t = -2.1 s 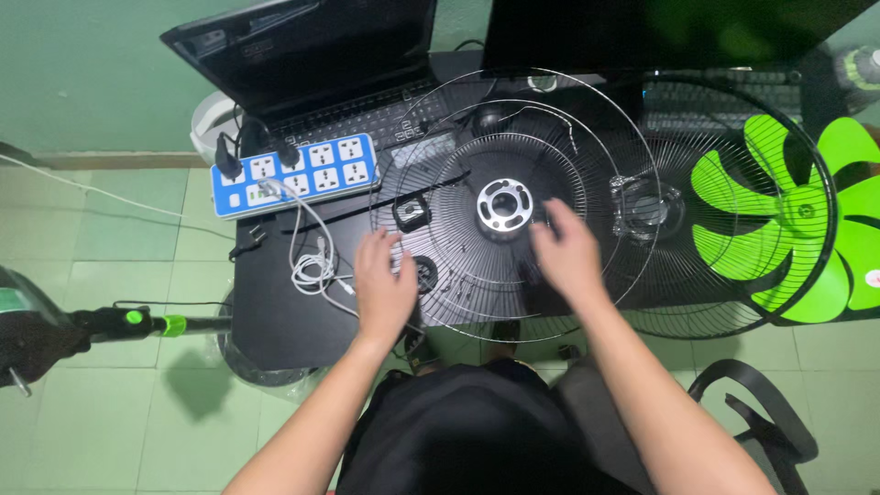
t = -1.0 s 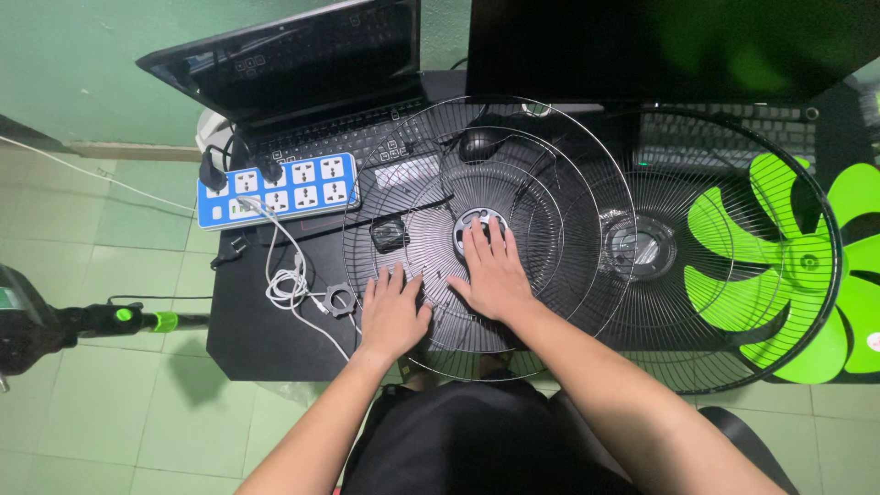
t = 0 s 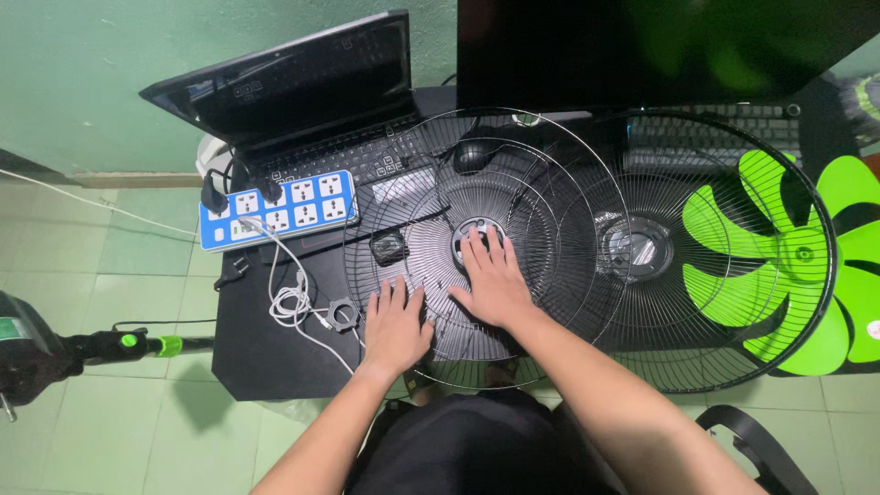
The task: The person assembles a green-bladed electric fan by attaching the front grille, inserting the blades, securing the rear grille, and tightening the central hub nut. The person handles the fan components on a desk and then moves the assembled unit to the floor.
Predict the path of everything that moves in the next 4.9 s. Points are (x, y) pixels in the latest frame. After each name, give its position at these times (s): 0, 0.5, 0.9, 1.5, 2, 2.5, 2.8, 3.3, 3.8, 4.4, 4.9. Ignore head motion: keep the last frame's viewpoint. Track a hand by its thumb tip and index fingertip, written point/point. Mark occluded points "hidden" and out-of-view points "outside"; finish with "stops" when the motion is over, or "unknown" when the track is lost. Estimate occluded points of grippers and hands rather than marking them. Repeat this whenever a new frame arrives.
green plastic fan blade: (803, 254) (803, 254) (803, 254) (803, 254) (803, 254) (803, 254) (803, 254) (803, 254) (806, 215) outside outside
left hand: (429, 323)/(418, 286) (430, 323)/(418, 286) (430, 325)/(418, 286) (430, 325)/(417, 286) (428, 325)/(417, 288) (417, 320)/(408, 283) (411, 319)/(399, 287) (574, 271)/(575, 237) (644, 271)/(654, 237) (643, 268)/(646, 247) (570, 236)/(575, 227)
right hand: (450, 291)/(466, 238) (449, 290)/(466, 237) (451, 291)/(468, 238) (450, 291)/(467, 238) (454, 291)/(465, 242) (625, 221)/(619, 212) (844, 285)/(845, 288) (792, 284)/(833, 289) (768, 275)/(778, 289) outside outside

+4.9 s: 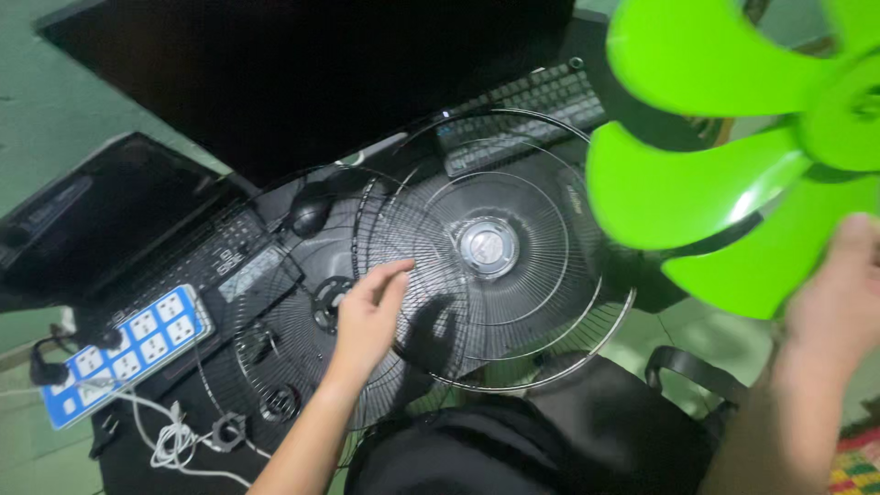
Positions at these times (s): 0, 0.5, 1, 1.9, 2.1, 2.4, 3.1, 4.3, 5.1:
green plastic fan blade: (863, 107) (346, 298) (322, 285) (314, 299) (313, 305) (308, 313) (384, 285) stops
black-rimmed wire front fan grille: (487, 247) (487, 247) (487, 247) (490, 251) (489, 253) (485, 255) (474, 257) (509, 242) (651, 251)
left hand: (404, 277)/(412, 265) (215, 353)/(235, 335) (219, 363)/(228, 346) (226, 363)/(202, 369) (233, 358)/(215, 357) (267, 337)/(248, 332) (359, 318)/(338, 295) (485, 324)/(481, 270) (511, 299)/(514, 269)
right hand: (847, 222)/(819, 215) (410, 314)/(409, 307) (443, 271)/(439, 263) (637, 232)/(651, 222) (636, 235)/(648, 225) (638, 241)/(632, 235) (624, 241)/(616, 243) (664, 238)/(644, 242) (855, 316)/(826, 307)

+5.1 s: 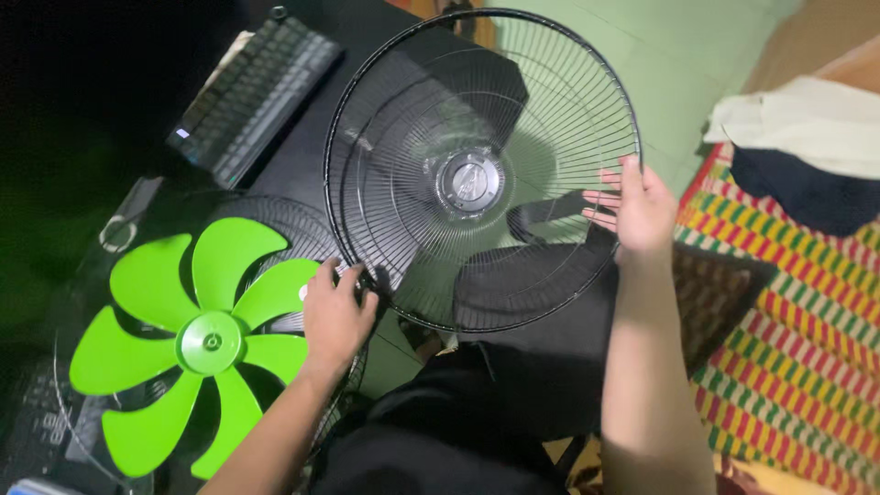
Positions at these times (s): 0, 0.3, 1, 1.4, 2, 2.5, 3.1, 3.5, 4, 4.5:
black-rimmed wire front fan grille: (470, 182) (493, 171) (293, 249) (222, 355) (214, 380) (194, 378) (184, 391) (180, 394) (185, 391) (191, 386)
left hand: (370, 293)/(357, 263) (365, 273)/(349, 237) (75, 369)/(121, 341) outside outside outside outside outside outside/(9, 289) outside/(22, 277)
right hand: (633, 161)/(616, 162) (670, 173)/(650, 172) (471, 166)/(454, 168) (361, 180)/(359, 193) (275, 182)/(280, 204) (274, 182)/(286, 210) (22, 220)/(93, 223) (21, 228)/(104, 234) (35, 225)/(115, 231) (5, 242)/(93, 237)

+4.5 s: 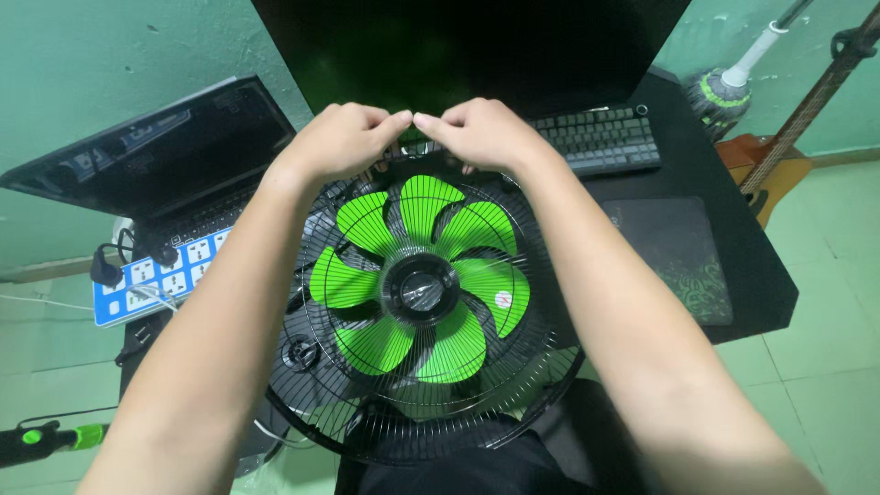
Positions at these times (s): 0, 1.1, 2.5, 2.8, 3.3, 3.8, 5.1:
black-rimmed wire front fan grille: (421, 289) (427, 282) (428, 281) (431, 283) (432, 286) (364, 288) (403, 285)
left hand: (410, 115)/(395, 145) (346, 129)/(353, 159) (407, 106)/(390, 136) (412, 105)/(396, 142) (412, 108)/(405, 131) (342, 132)/(338, 129) (392, 113)/(366, 152)
right hand: (419, 121)/(441, 148) (392, 121)/(437, 151) (430, 108)/(446, 139) (435, 112)/(451, 140) (409, 134)/(422, 143) (421, 118)/(431, 153) (403, 110)/(416, 137)

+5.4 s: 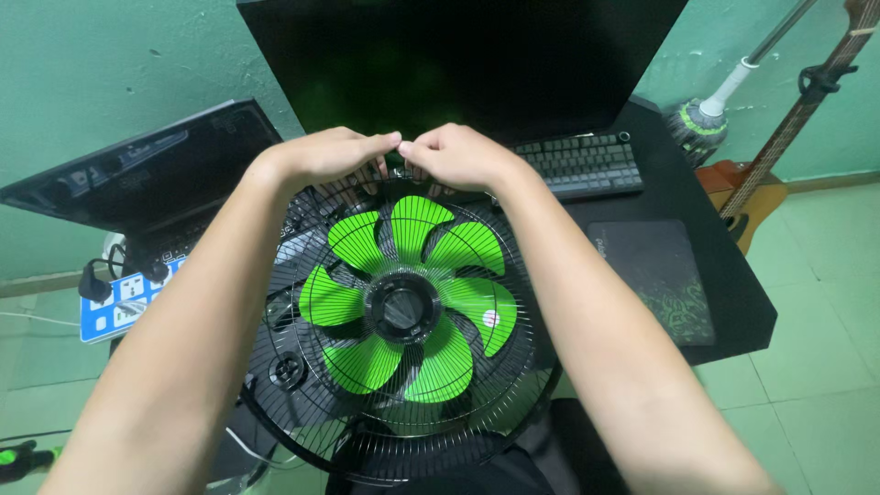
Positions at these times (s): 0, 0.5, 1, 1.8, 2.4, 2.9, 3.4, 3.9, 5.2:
black-rimmed wire front fan grille: (401, 308) (402, 308) (404, 308) (402, 310) (408, 307) (411, 292) (415, 298) (430, 298) (430, 305)
left hand: (394, 138)/(383, 174) (404, 141)/(387, 163) (406, 139)/(387, 160) (405, 145)/(388, 171) (410, 142)/(399, 164) (365, 124)/(351, 150) (390, 127)/(382, 162) (411, 116)/(394, 149) (409, 158)/(414, 163)
right hand: (400, 148)/(410, 172) (404, 144)/(417, 175) (408, 146)/(419, 172) (408, 152)/(417, 174) (406, 156)/(412, 163) (416, 121)/(434, 143) (421, 131)/(435, 159) (423, 118)/(441, 156) (417, 128)/(428, 158)

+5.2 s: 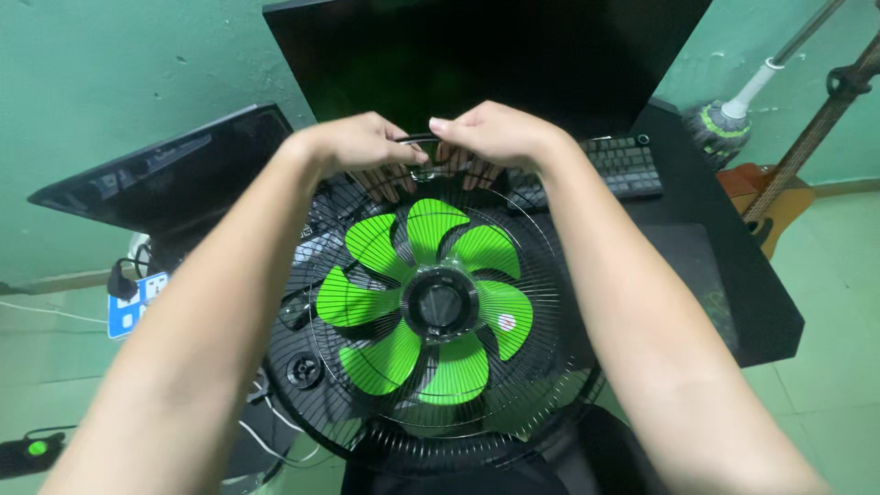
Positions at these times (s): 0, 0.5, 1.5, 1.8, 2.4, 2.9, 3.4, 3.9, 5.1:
black-rimmed wire front fan grille: (440, 304) (442, 307) (445, 295) (426, 292) (436, 297) (446, 296) (447, 299) (416, 276) (438, 294)
left hand: (420, 157)/(424, 161) (423, 130)/(422, 171) (413, 133)/(404, 158) (415, 111)/(396, 132) (429, 130)/(414, 159) (419, 130)/(416, 160) (411, 132)/(410, 165) (401, 86)/(374, 117) (332, 205)/(337, 195)
right hand: (428, 126)/(438, 156) (434, 138)/(437, 158) (446, 122)/(451, 145) (441, 99)/(456, 134) (451, 123)/(458, 156) (465, 122)/(472, 149) (441, 128)/(454, 152) (438, 74)/(448, 116) (479, 129)/(477, 139)

